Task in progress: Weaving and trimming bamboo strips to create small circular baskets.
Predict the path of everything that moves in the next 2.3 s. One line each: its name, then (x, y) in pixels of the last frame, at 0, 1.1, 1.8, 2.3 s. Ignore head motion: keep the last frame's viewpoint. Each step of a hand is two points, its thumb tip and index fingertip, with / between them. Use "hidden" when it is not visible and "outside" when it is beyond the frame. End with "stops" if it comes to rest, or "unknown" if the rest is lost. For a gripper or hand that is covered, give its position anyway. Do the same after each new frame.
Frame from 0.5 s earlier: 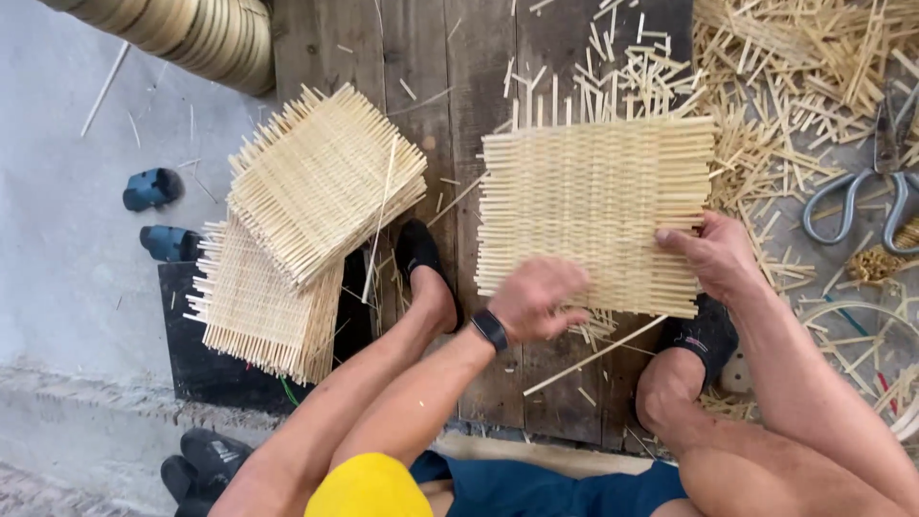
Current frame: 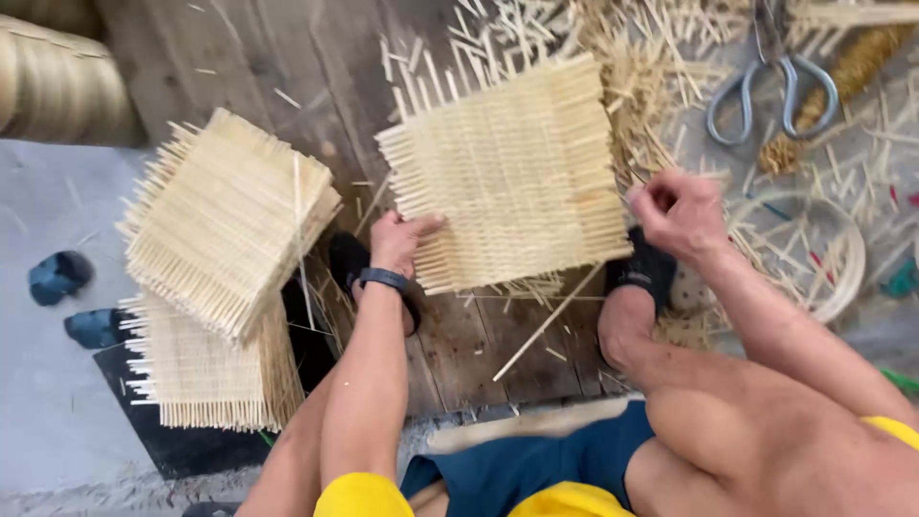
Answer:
long curled bamboo strip: (847, 258) (860, 253) (812, 433) (723, 443)
left hand: (440, 224)/(426, 219) (401, 177)/(336, 166) (649, 106)/(693, 118) (495, 129)/(531, 220)
right hand: (617, 218)/(627, 212) outside (775, 198)/(766, 163) (572, 193)/(558, 175)

